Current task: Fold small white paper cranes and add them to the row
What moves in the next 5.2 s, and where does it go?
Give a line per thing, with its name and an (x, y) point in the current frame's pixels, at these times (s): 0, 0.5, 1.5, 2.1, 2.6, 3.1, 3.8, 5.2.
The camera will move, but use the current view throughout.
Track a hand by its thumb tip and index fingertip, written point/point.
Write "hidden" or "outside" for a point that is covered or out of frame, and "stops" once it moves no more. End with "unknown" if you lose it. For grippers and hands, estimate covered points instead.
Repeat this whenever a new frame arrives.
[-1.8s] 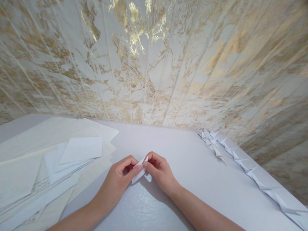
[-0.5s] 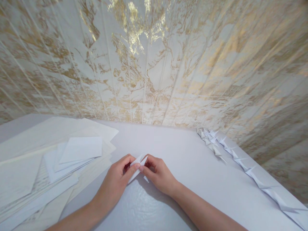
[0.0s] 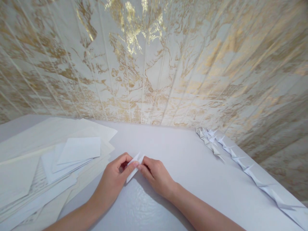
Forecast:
white folded paper crane: (135, 167) (137, 169) (140, 168) (139, 169) (137, 172) stops
left hand: (138, 161)/(133, 171) (139, 163)/(136, 172) (141, 165)/(140, 173) (139, 164)/(139, 172) (138, 163)/(137, 171) (138, 163)/(136, 171) (139, 161)/(137, 170) (137, 161)/(136, 168)

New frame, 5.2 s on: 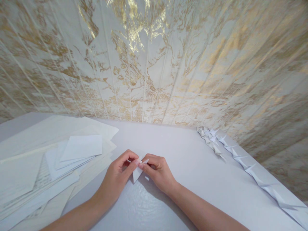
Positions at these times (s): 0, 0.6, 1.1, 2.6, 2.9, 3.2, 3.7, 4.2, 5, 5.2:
white folded paper crane: (138, 171) (139, 169) (142, 168) (143, 164) (143, 165) (144, 165) (145, 166) (144, 166) (142, 161) (142, 161)
left hand: (139, 159)/(138, 166) (139, 158)/(137, 165) (140, 160)/(137, 167) (144, 163)/(139, 171) (143, 163)/(136, 172) (143, 163)/(136, 175) (145, 164)/(136, 175) (144, 165)/(137, 175) (145, 167)/(139, 177) (145, 167)/(139, 176)
right hand: (138, 163)/(142, 175) (139, 162)/(142, 173) (142, 161)/(148, 172) (143, 161)/(150, 170) (143, 160)/(151, 168) (143, 160)/(150, 169) (143, 159)/(151, 169) (141, 160)/(149, 169) (142, 160)/(145, 167) (142, 160)/(146, 167)

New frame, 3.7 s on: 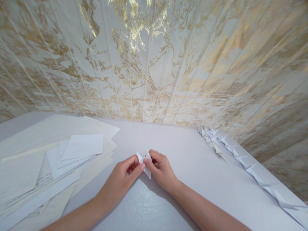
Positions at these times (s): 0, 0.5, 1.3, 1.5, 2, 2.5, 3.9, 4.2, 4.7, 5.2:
white folded paper crane: (145, 165) (145, 165) (143, 160) (143, 161) (143, 160) (142, 160) (145, 165) (144, 163) (142, 161) (141, 158)
left hand: (145, 163)/(136, 174) (144, 164)/(138, 174) (146, 166)/(139, 176) (146, 166)/(139, 175) (146, 167)/(139, 176) (146, 167)/(140, 176) (142, 162)/(136, 172) (141, 160)/(138, 169) (135, 158)/(140, 156) (137, 157)/(141, 152)
right hand: (144, 158)/(151, 168) (142, 159)/(149, 168) (143, 159)/(146, 166) (143, 159)/(146, 166) (143, 159)/(146, 167) (143, 160)/(147, 167) (143, 157)/(148, 165) (145, 155)/(151, 168) (151, 154)/(150, 145) (146, 160)/(144, 158)

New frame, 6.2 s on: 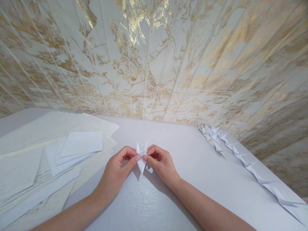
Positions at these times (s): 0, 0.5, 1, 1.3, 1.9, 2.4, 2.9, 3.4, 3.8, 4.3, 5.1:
white folded paper crane: (141, 160) (141, 161) (141, 157) (141, 152) (141, 154) (142, 157) (142, 156) (141, 155) (142, 155) (144, 160) (143, 158)
left hand: (139, 155)/(137, 160) (139, 156)/(136, 162) (138, 153)/(136, 152) (137, 155)/(136, 160) (139, 157)/(137, 159) (139, 157)/(141, 157) (142, 157)/(140, 160) (141, 157)/(139, 158) (142, 156)/(140, 160) (143, 158)/(139, 167) (140, 155)/(139, 161)
right hand: (143, 157)/(147, 159) (142, 158)/(150, 155) (143, 155)/(148, 159) (143, 156)/(147, 158) (142, 158)/(146, 150) (142, 156)/(145, 159) (142, 158)/(145, 160) (143, 158)/(148, 159) (143, 158)/(148, 158) (145, 157)/(147, 153) (145, 153)/(147, 159)

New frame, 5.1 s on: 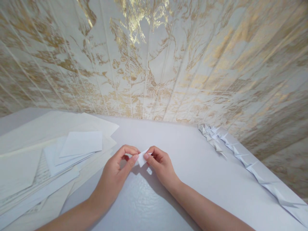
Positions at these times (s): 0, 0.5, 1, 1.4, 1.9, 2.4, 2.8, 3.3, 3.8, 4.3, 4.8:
white folded paper crane: (142, 158) (146, 154) (149, 155) (148, 156) (145, 159) (146, 159) stops
right hand: (144, 154)/(146, 159) (148, 149)/(150, 156) (148, 151)/(151, 152) (146, 157)/(145, 159) (143, 158)/(143, 163) (143, 160)/(141, 164) (145, 160)/(139, 163) (143, 160)/(138, 163) (144, 160)/(138, 163) (142, 160)/(138, 163) (140, 161)/(140, 165)

